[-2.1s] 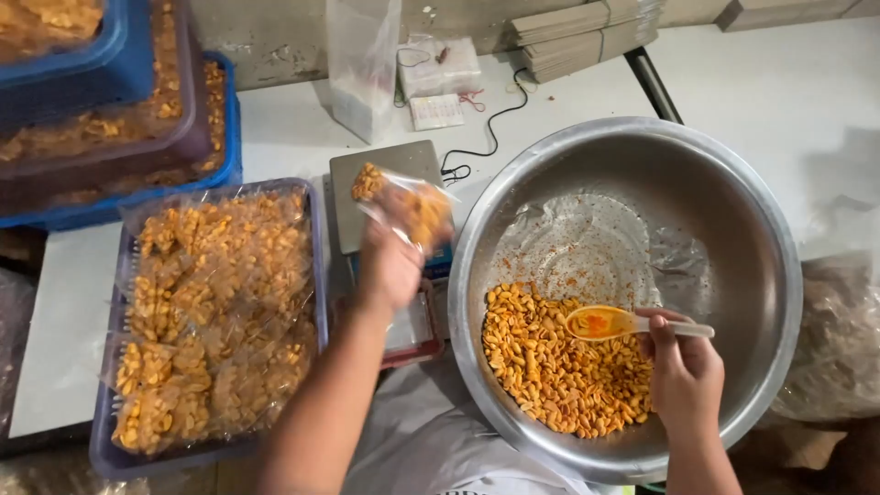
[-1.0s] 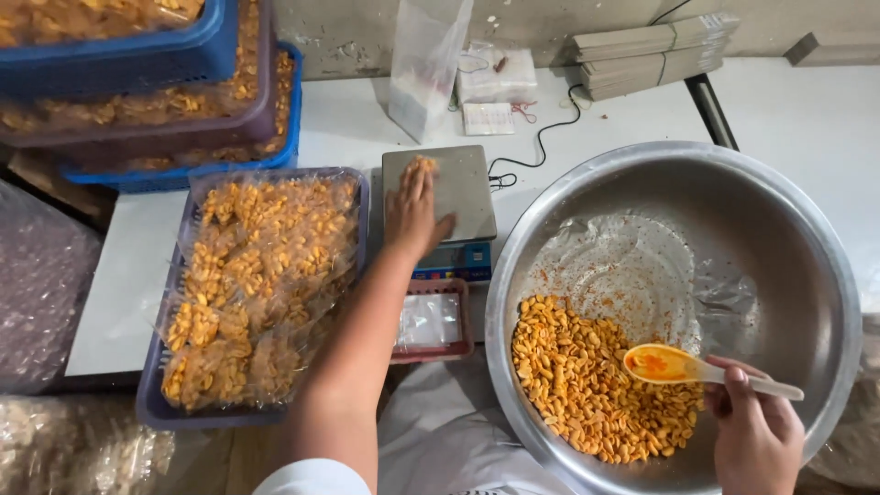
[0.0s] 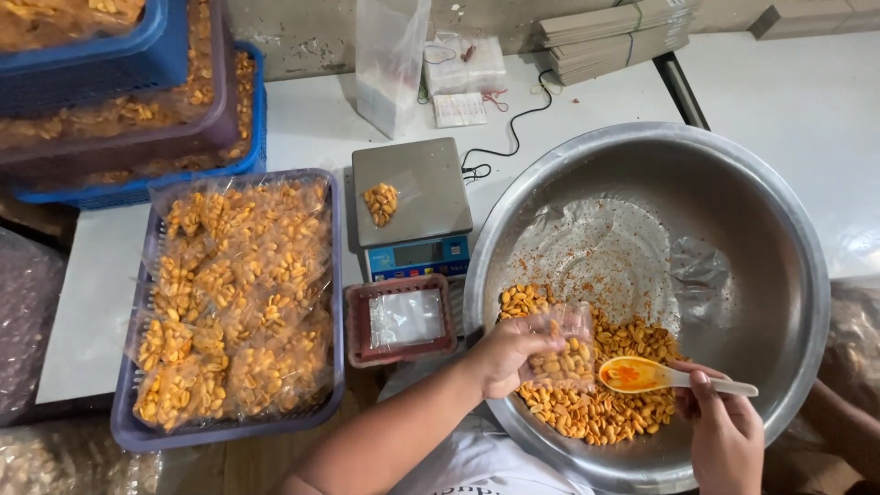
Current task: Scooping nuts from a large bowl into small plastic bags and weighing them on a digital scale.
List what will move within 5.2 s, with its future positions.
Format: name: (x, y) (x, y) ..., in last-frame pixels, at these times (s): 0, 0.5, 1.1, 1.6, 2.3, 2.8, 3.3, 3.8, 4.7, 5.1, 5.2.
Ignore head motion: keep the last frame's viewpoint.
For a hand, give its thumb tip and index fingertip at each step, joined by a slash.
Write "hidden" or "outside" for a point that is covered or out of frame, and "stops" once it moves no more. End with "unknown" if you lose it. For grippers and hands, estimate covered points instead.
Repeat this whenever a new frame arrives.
plastic spoon: (665, 377) (671, 376) (666, 376) (656, 376) (657, 354) (651, 368) (572, 303) (598, 359) (702, 322) (677, 332) (638, 358)
small plastic bag of nuts: (560, 349) (559, 356) (552, 368) (405, 214) (113, 211) (190, 244) hidden hidden hidden hidden hidden
small plastic bag of nuts: (381, 202) (381, 202) (381, 202) (381, 202) (118, 209) (193, 244) hidden hidden hidden hidden hidden
small plastic bag of nuts: hidden hidden hidden hidden hidden hidden hidden (414, 305) (585, 348) (575, 341) (540, 297)
left hand: (560, 346)/(563, 334) (551, 344)/(580, 320) (548, 313)/(588, 341) (428, 217)/(433, 209) (106, 204)/(112, 203) (212, 246)/(195, 251) (388, 318)/(398, 306) (404, 301)/(411, 294) (590, 369)/(586, 358) (572, 341)/(587, 339) (531, 300)/(549, 304)
right hand: (698, 373)/(676, 368) (704, 373)/(684, 367) (700, 372)/(680, 368) (686, 371)/(672, 366) (683, 342)/(665, 343) (671, 363)/(658, 355) (587, 314)/(583, 304) (618, 355)/(609, 355) (725, 330)/(710, 321) (692, 351)/(682, 334) (656, 373)/(641, 360)

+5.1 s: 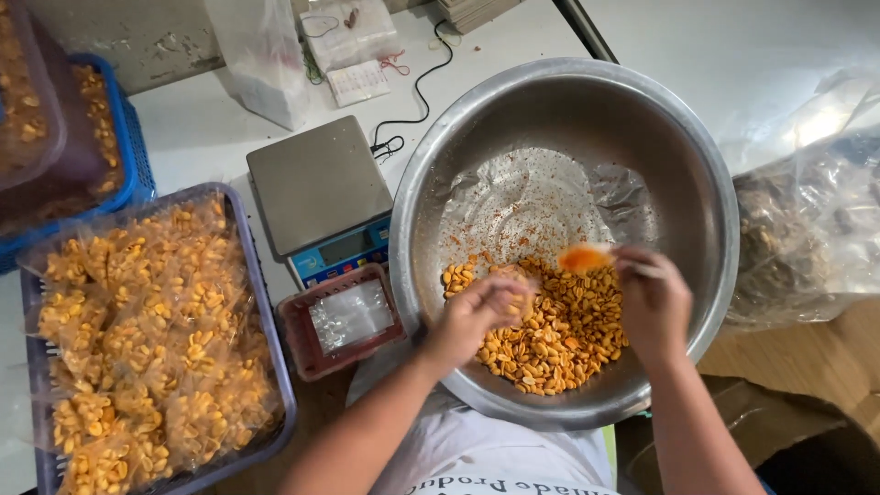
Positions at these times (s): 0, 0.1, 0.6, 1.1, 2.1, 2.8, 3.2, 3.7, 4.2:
plastic spoon: (608, 261) (582, 294) (567, 323) (563, 288) (609, 277) (570, 317) (571, 322) (575, 318) (582, 324)
small plastic bag of nuts: (509, 298) (463, 265) (304, 202) (304, 202) (304, 202) (345, 222) (480, 297) (347, 228) (286, 198)
small plastic bag of nuts: hidden hidden hidden (360, 306) (421, 225) (283, 171) (283, 171) (283, 171) (350, 180)
left hand: (508, 298)/(522, 292) (459, 268)/(475, 269) (362, 257)/(351, 236) (352, 308)/(362, 285) (417, 220)/(426, 217) (322, 218)/(330, 215) (468, 282)/(475, 273) (365, 227)/(370, 221) (339, 161)/(321, 143)
right hand: (624, 276)/(612, 263) (600, 304)/(585, 295) (584, 314)/(572, 316) (588, 281)/(576, 282) (637, 276)/(633, 282) (586, 309)/(578, 310) (590, 317)/(578, 315) (594, 311)/(583, 309) (601, 318)/(590, 314)

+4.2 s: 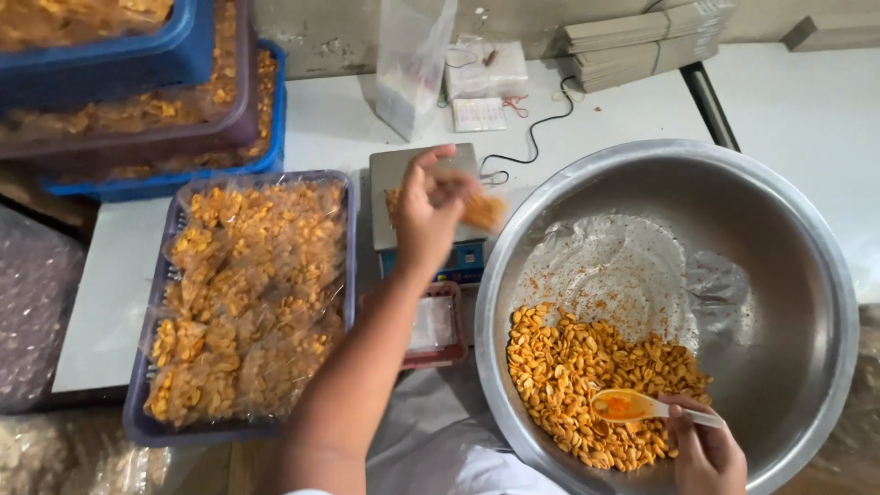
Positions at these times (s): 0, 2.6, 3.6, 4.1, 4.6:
plastic spoon: (650, 408) (622, 403) (703, 349) (712, 377) (711, 387)
small plastic bag of nuts: (393, 202) (393, 202) (393, 202) (393, 202) (546, 319)
small plastic bag of nuts: hidden (416, 318) (582, 359) (424, 217) (420, 212)
left hand: (471, 188)/(459, 167) (428, 340)/(429, 319) (588, 378)/(600, 357) (456, 218)/(419, 177) (536, 293)/(549, 295)
right hand: (674, 408)/(662, 401) (641, 396)/(635, 418) (734, 382)/(719, 362) (749, 390)/(740, 382) (745, 398)/(737, 390)

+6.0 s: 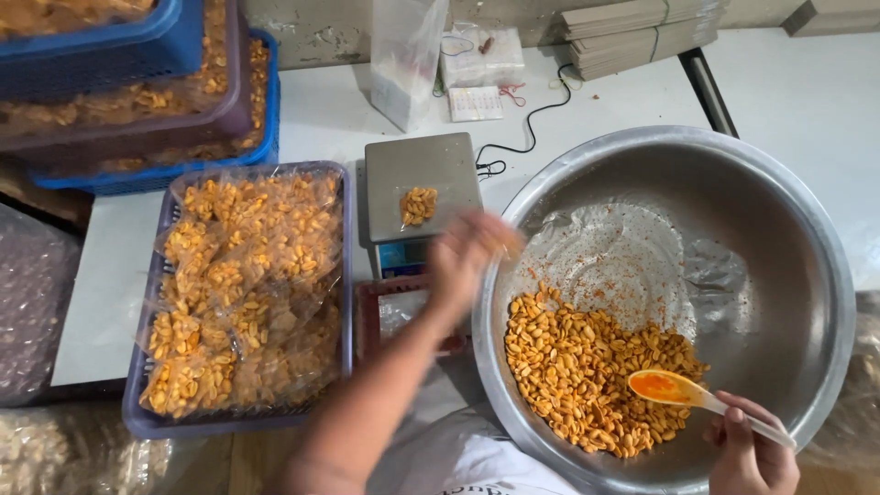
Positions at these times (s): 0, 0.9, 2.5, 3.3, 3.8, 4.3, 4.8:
plastic spoon: (701, 399) (694, 395) (653, 360) (625, 395) (639, 343) (660, 332) (673, 366)
small plastic bag of nuts: (492, 239) (407, 179) (160, 270) hidden hidden hidden hidden
small plastic bag of nuts: (418, 205) (536, 290) (395, 200) stops
small plastic bag of nuts: hidden hidden hidden (419, 312) (430, 284) (582, 346) (405, 229)
left hand: (485, 225)/(499, 237) (533, 276)/(545, 264) (188, 256)/(179, 241) (404, 340)/(430, 315) (441, 287)/(449, 287) (576, 377)/(585, 343) (417, 229)/(429, 227)
right hand: (735, 404)/(726, 399) (726, 403)/(716, 396) (707, 319)/(702, 317) (642, 396)/(627, 390) (666, 339)/(649, 335) (702, 372)/(673, 353) (699, 374)/(691, 363)

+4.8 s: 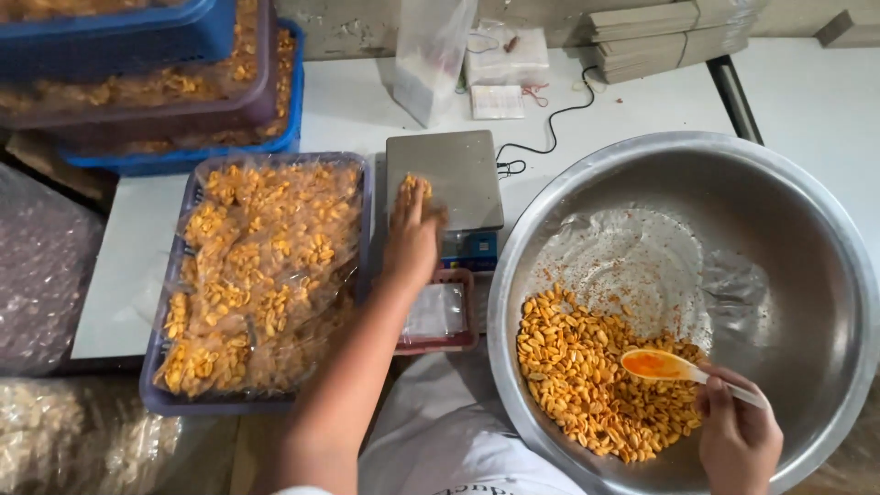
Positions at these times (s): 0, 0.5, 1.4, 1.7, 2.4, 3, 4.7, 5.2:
plastic spoon: (687, 371) (690, 377) (688, 392) (648, 398) (682, 362) (721, 350) hidden hidden
small plastic bag of nuts: (415, 186) (536, 273) (586, 370) (440, 167) (441, 166) (441, 166) (203, 224) (220, 190)
small plastic bag of nuts: (424, 220) (429, 199) (429, 199) (429, 199) (567, 292) (621, 363) (205, 223) (221, 190)
left hand: (434, 222)/(446, 221) (525, 245)/(540, 266) (589, 344)/(600, 356) (453, 149)/(459, 149) (572, 305)/(562, 337) (609, 399)/(621, 336) (249, 230)/(227, 231) (251, 204)/(205, 198)
right hand: (713, 381)/(706, 369) (719, 386)/(711, 377) (715, 393)/(708, 389) (669, 409)/(661, 395) (713, 369)/(697, 359) (762, 357)/(746, 350) unknown

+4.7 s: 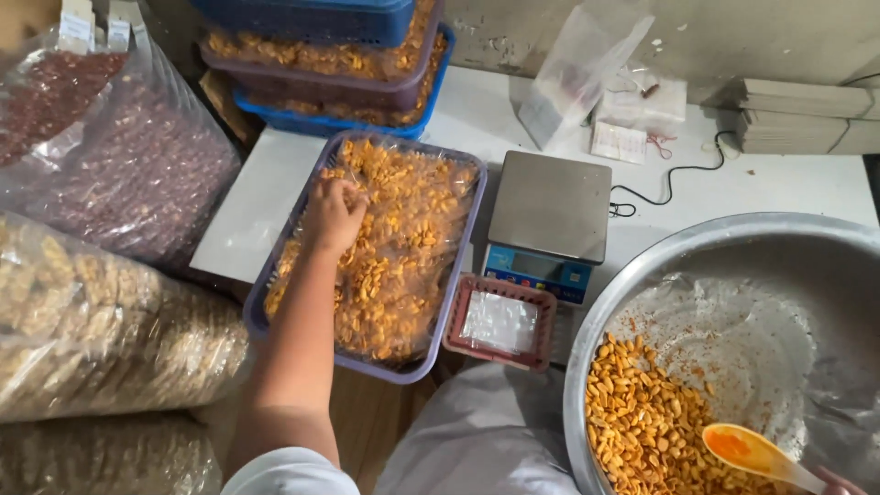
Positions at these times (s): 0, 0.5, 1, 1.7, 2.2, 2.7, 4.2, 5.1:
plastic spoon: hidden hidden outside (664, 465) (747, 436) (809, 439) (737, 431) (839, 423)
small plastic bag of nuts: (337, 182) (360, 156) (367, 151) hidden hidden hidden hidden hidden
small plastic bag of nuts: (337, 182) (360, 156) (367, 151) hidden hidden hidden hidden hidden
small plastic bag of nuts: hidden hidden hidden (510, 320) (554, 288) (694, 416) (546, 212) (546, 212)
small plastic bag of nuts: hidden hidden hidden hidden hidden hidden (520, 319) (693, 416)
left hand: (369, 198)/(350, 193) (382, 176)/(343, 160) (391, 163)/(351, 149) (489, 343)/(522, 324) (567, 297)/(577, 307) (680, 439)/(700, 417) (522, 314)/(529, 309) (685, 441)/(711, 425)

